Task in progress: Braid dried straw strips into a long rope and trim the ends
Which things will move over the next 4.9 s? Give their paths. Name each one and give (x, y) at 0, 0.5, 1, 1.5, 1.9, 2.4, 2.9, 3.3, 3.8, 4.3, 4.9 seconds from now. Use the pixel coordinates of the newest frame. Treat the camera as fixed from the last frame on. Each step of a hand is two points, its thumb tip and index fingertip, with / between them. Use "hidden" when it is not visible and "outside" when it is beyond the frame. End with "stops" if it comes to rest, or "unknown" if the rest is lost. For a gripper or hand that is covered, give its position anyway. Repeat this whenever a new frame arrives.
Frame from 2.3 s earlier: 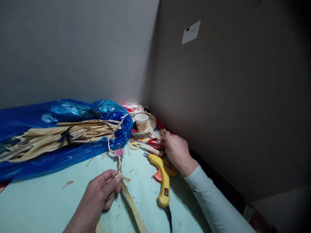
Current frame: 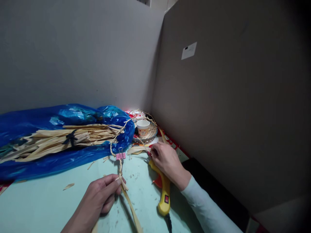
braided straw rope: (121, 177) (122, 178) (119, 178) (117, 179) (120, 178) (118, 180) (117, 194) (118, 207) stops
wide dried straw leaf: (164, 138) (164, 138) (164, 138) (164, 138) (164, 138) (165, 135) (132, 192) (131, 190) (130, 196) (133, 204) (187, 134)
thin straw scrap: (147, 150) (173, 133) (175, 142) (175, 142) hidden hidden hidden hidden hidden hidden hidden
short flat straw scrap: (135, 150) (135, 150) (136, 151) (142, 138) (175, 127) hidden hidden hidden hidden hidden hidden
left hand: (124, 175)/(121, 191) (124, 176)/(122, 189) (125, 175)/(123, 189) (125, 175)/(122, 189) (123, 175)/(121, 188) (124, 176)/(123, 186) (125, 180)/(123, 175) (125, 178)/(122, 192) (125, 185)/(121, 197) (123, 188)/(122, 193) (127, 183)/(120, 196)
right hand: (154, 152)/(153, 155) (175, 141)/(172, 139) (148, 149)/(147, 148) (154, 139)/(152, 142) (178, 134)/(175, 134) (169, 140)/(167, 142) (132, 187)/(132, 180) (136, 182)/(134, 181) (129, 184)/(133, 186) (126, 190)/(129, 191) (186, 132)/(181, 132)

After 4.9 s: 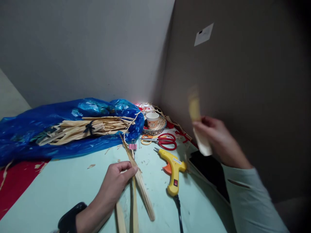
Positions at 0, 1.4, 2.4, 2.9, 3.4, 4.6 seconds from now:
braided straw rope: (134, 181) (135, 162) (138, 162) (135, 160) (134, 160) (131, 164)
wide dried straw leaf: (198, 124) (203, 149) stops
narrow split straw strip: (139, 180) (158, 195) (150, 201) (157, 201) hidden (164, 204)
left hand: (139, 166)/(133, 176) (139, 162)/(135, 163) (141, 161)/(137, 168) (138, 160)/(134, 169) (139, 165)/(135, 172) (137, 164)/(133, 169)
right hand: (197, 123)/(191, 123) (143, 169)/(144, 170) (143, 170)/(145, 174) (139, 166)/(142, 174) (141, 175)/(138, 180) (131, 165)/(135, 176)

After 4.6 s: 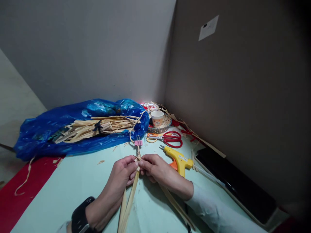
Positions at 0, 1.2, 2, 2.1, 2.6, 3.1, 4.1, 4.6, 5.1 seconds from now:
narrow split straw strip: (171, 199) (168, 205) hidden hidden hidden hidden hidden hidden hidden
left hand: (144, 160)/(140, 165) (141, 171)/(143, 179) (147, 163)/(144, 169) (148, 164)/(143, 171) (146, 166)/(139, 168) (144, 170)/(140, 172) (143, 167)/(140, 173) (139, 166)/(139, 174) (139, 174)/(141, 183)
right hand: (138, 162)/(142, 172) (141, 166)/(145, 178) (141, 166)/(143, 176) (141, 165)/(143, 177) (144, 166)/(143, 168) (148, 170)/(150, 178) (140, 166)/(142, 179) (142, 166)/(142, 173) (143, 169)/(141, 175)

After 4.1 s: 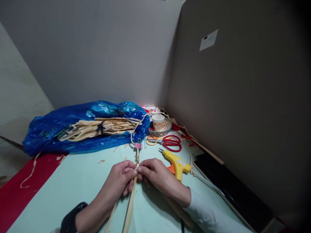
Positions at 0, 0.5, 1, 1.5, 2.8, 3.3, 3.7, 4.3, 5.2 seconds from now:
left hand: (141, 168)/(138, 174) (137, 167)/(136, 175) (137, 174)/(138, 184) (140, 178)/(145, 184) (140, 169)/(138, 180) (139, 171)/(136, 185) (139, 168)/(134, 182) (143, 172)/(142, 175) (136, 197)/(146, 183)
right hand: (138, 167)/(140, 180) (140, 167)/(140, 174) (141, 170)/(139, 176) (144, 173)/(144, 185) (141, 174)/(138, 182) (145, 174)/(143, 180) (142, 185)/(135, 184) (138, 169)/(140, 178) (139, 174)/(138, 187)

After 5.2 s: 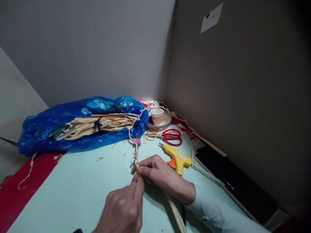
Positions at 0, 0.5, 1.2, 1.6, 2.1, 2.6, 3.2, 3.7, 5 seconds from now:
braided straw rope: (137, 163) (136, 161) (136, 166) (136, 165) (134, 166) (135, 165) (135, 167) (136, 164) (132, 169)
left hand: (136, 194)/(146, 179) (133, 165)/(131, 176) (139, 169)/(133, 178) (140, 173)/(134, 180) (137, 170)/(131, 180) (139, 174)/(135, 182) (137, 198)/(144, 200) (138, 170)/(138, 180) (136, 174)/(131, 185)
right hand: (138, 171)/(137, 183) (137, 166)/(139, 180) (142, 172)/(144, 179) (141, 180)/(140, 184) (133, 186)/(137, 194) (137, 172)/(139, 178) (137, 173)/(138, 179) (134, 168)/(138, 174) (140, 171)/(141, 177)

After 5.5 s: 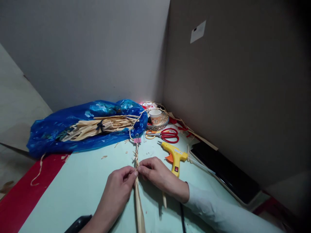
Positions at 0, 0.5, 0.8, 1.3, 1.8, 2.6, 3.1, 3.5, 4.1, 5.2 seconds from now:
left hand: (141, 170)/(139, 181) (137, 182)/(140, 191) (130, 197)/(142, 181) (140, 164)/(139, 171) (140, 168)/(136, 182) (141, 168)/(140, 179) (143, 172)/(139, 174) (142, 182)/(142, 194) (137, 167)/(135, 171) (140, 170)/(142, 181)
right hand: (139, 170)/(145, 179) (141, 171)/(145, 182) (137, 170)/(144, 182) (139, 167)/(135, 182) (143, 171)/(149, 183) (141, 165)/(141, 168) (140, 171)/(143, 180) (144, 176)/(149, 183) (140, 170)/(138, 186) (145, 199)/(139, 198)

